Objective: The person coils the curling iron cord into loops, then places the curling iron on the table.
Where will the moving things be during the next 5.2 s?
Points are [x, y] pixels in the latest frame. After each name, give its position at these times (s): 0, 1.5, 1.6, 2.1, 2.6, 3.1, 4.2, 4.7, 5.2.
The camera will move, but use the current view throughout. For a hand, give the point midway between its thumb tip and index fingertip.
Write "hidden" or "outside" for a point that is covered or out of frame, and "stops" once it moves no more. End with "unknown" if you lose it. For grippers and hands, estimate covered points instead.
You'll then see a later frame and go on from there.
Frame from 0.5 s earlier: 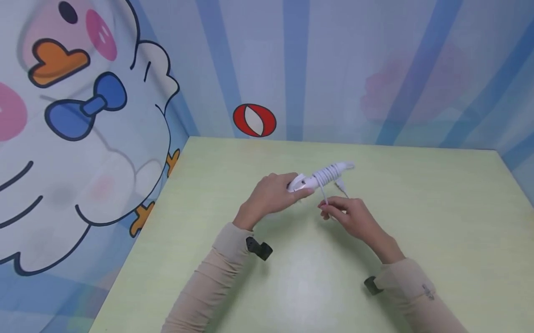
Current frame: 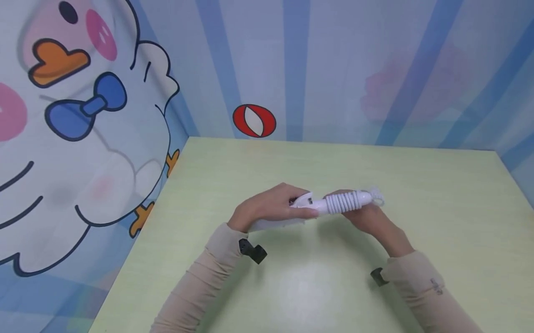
white curling iron with cord: [315, 206] [306, 193] [304, 186] [301, 178] [311, 202] [320, 228] [306, 186] [310, 193] [316, 220]
left hand: [309, 210] [297, 199] [294, 192] [295, 184] [304, 205] [310, 229] [299, 193] [308, 196] [308, 220]
right hand: [326, 199] [321, 191] [320, 189] [317, 200] [320, 198] [323, 192] [321, 197] [319, 207] [326, 211]

